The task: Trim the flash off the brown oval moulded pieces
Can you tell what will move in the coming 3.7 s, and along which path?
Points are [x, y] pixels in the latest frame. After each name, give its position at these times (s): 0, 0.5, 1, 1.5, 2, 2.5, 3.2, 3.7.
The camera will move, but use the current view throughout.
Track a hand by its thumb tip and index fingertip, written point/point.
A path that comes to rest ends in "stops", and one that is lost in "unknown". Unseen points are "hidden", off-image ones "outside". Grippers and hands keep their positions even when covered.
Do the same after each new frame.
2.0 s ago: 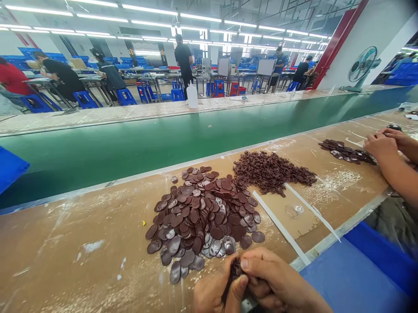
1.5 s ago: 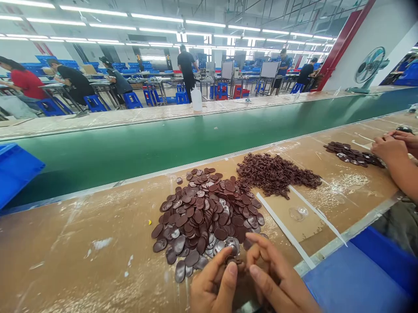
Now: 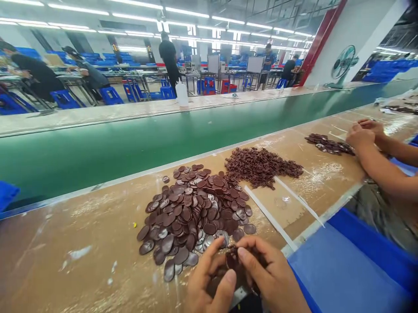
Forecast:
small knobbly brown moulded piece: [233, 256] [235, 254] [229, 249] stops
left hand: [228, 270]/[222, 241] [231, 267]/[231, 249] [228, 262]/[226, 248] [227, 259]/[226, 246] [225, 260]/[225, 245] [226, 259]/[224, 243] [226, 261]/[223, 246] [227, 261]/[225, 247]
right hand: [240, 248]/[236, 254] [240, 256]/[234, 245] [234, 252]/[228, 246] [233, 252]/[227, 243] [233, 251]/[224, 242] [233, 252]/[225, 242] stops

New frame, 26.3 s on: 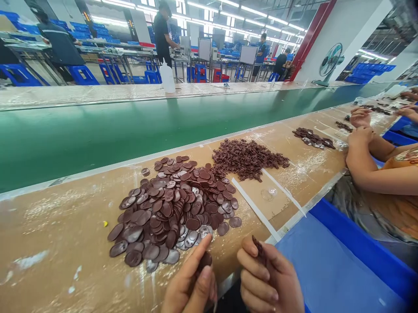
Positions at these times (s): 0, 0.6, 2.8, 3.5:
small knobbly brown moulded piece: [259, 250] [242, 266] hidden [210, 265]
flat brown oval moulded piece: [204, 263] [201, 273] [198, 280] [199, 280]
left hand: [210, 266]/[209, 237] [210, 274]/[207, 273] [205, 267]/[209, 261] [204, 269]/[207, 253]
right hand: [263, 244]/[263, 259] [249, 270]/[241, 273] unknown

